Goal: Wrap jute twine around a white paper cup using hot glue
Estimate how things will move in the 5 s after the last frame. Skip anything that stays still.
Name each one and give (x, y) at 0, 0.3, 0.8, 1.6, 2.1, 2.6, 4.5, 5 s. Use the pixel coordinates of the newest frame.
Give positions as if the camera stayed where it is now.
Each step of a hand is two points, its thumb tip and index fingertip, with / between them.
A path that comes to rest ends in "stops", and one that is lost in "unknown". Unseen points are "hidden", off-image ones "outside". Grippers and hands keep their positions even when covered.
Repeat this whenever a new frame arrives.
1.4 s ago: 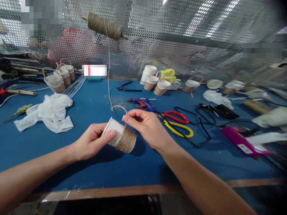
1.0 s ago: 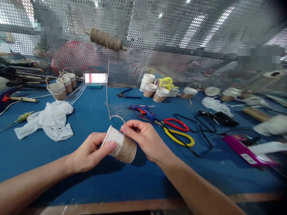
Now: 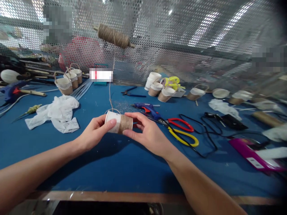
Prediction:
white paper cup partly wrapped in twine: (119, 124) (117, 124) (121, 132) (125, 128) (121, 126) stops
blue hot glue gun: (148, 110) (148, 110) (148, 110) (146, 106) (157, 119) hidden hidden (155, 130)
jute twine strand: (112, 108) (112, 110) (113, 114) (112, 110) stops
left hand: (116, 120)/(120, 122) (117, 122)/(119, 119) (121, 136)/(123, 135) (120, 127)/(128, 132) (116, 122)/(119, 128) (117, 121)/(123, 125) (118, 124)/(123, 127) (118, 124)/(124, 125)
right hand: (124, 131)/(124, 116) (122, 134)/(123, 117) (128, 123)/(125, 120) (148, 108)/(149, 106) (149, 127)/(151, 132) unknown

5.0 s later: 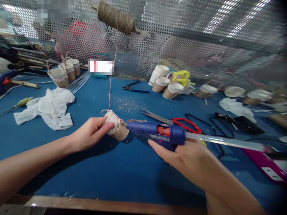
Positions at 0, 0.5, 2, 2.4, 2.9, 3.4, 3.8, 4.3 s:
blue hot glue gun: (158, 133) (158, 132) (159, 133) (158, 134) (157, 124) (158, 132) (157, 132) (153, 120)
left hand: (114, 123)/(122, 124) (114, 124)/(121, 127) (114, 123)/(121, 126) (114, 122)/(122, 125) (113, 124)/(114, 132) (113, 122)/(121, 124) (114, 121)/(120, 126) (114, 124)/(115, 131)
right hand: (164, 144)/(147, 145) (163, 141)/(147, 144) (157, 139)/(147, 146) (157, 142)/(149, 148) (146, 133)/(161, 147) (149, 140)/(149, 146) (149, 140)/(145, 141) (145, 130)/(151, 136)

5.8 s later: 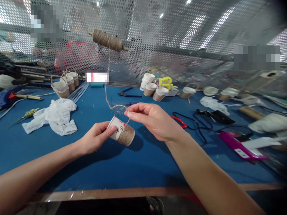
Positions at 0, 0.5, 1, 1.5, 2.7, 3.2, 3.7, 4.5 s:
white paper cup partly wrapped in twine: (122, 131) (122, 132) (124, 135) (125, 136) (117, 124) (115, 124) (114, 126) (114, 129)
blue hot glue gun: (133, 104) (133, 104) (133, 104) (133, 104) (133, 104) (133, 104) (133, 104) (141, 103)
jute twine strand: (114, 107) (121, 105) (121, 107) (120, 110) (110, 108) (109, 109) (108, 110) (107, 110)
left hand: (118, 127)/(121, 133) (118, 128)/(122, 134) (119, 132)/(125, 135) (118, 134)/(126, 137) (117, 126)/(119, 120) (115, 123)/(118, 119) (112, 118)/(114, 126) (112, 122)/(112, 131)
right hand: (126, 113)/(126, 113) (132, 116)/(133, 116) (130, 117)/(132, 119) (127, 120)/(129, 122) (123, 125)/(123, 116) (123, 132)/(123, 119) (120, 134)/(120, 122) (141, 106)/(142, 103)

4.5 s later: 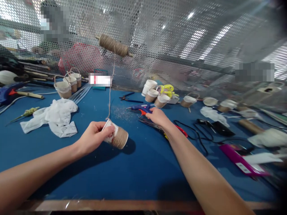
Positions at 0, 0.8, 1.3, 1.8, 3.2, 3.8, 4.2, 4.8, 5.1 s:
blue hot glue gun: (143, 109) (147, 135) (145, 139) (146, 141) (152, 135) (155, 134) (154, 139) (150, 143) (150, 142)
left hand: (115, 127)/(113, 136) (113, 124)/(113, 133) (115, 124)/(115, 133) (115, 126)/(116, 133) (115, 130)/(114, 139) (115, 133)/(112, 141) (115, 130)/(114, 139) (115, 127)/(115, 136) (115, 127)/(115, 136)
right hand: (143, 112)/(144, 109) (139, 143)/(149, 152) (144, 145)/(138, 149) (146, 147)/(136, 148) (146, 141)/(150, 150) (146, 141)/(163, 159) (151, 145)/(145, 151) (148, 146)/(142, 152) (150, 146)/(142, 152)

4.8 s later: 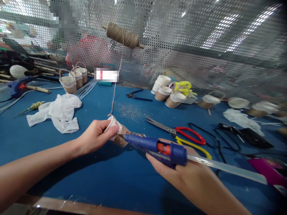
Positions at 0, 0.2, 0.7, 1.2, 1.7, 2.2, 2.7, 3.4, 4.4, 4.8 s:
white paper cup partly wrapped in twine: (118, 132) (118, 132) (120, 134) (120, 132) (118, 130) (120, 132) (122, 133) (120, 134) (124, 144) (124, 143)
blue hot glue gun: (158, 149) (158, 148) (165, 140) (165, 140) (157, 148) (166, 140) (164, 130) (150, 109) (155, 114) (155, 114)
jute twine strand: (112, 112) (112, 112) (112, 112) (112, 111) (111, 111) (111, 111) (112, 111) (110, 111) (114, 118) (124, 102)
left hand: (118, 127)/(118, 136) (118, 127)/(118, 136) (118, 131)/(116, 141) (118, 130)/(117, 140) (117, 126)/(118, 135) (117, 130)/(114, 141) (116, 134)/(112, 143) (117, 134)/(111, 143) (124, 151)/(119, 160) (123, 137)/(121, 147)
right hand: (155, 153)/(147, 158) (157, 153)/(148, 158) (171, 153)/(146, 149) (165, 150)/(148, 148) (159, 156)/(144, 155) (152, 147)/(152, 151) (151, 139)/(158, 148) (150, 109)/(151, 107) (113, 127)/(122, 129) (137, 112)/(142, 120)

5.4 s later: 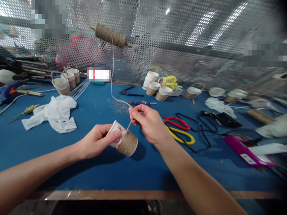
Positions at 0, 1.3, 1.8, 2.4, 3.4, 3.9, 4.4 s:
white paper cup partly wrapped in twine: (123, 139) (123, 138) (115, 124) (118, 119) (111, 124) (112, 124) (113, 125)
blue hot glue gun: (143, 104) (143, 104) (143, 104) (143, 104) (143, 104) (142, 104) (155, 107)
jute twine strand: (120, 101) (117, 109) (112, 108) (108, 102) (104, 106) stops
left hand: (122, 132)/(123, 140) (121, 131)/(121, 140) (114, 114)/(115, 123) (112, 119)/(116, 121) (112, 115)/(112, 120) (112, 117)/(112, 124) (113, 119)/(113, 126)
right hand: (129, 107)/(133, 114) (119, 115)/(124, 120) (119, 129)/(121, 116) (122, 127)/(126, 113) (115, 133)/(119, 117) (144, 104)/(145, 103) (147, 116)/(146, 117)

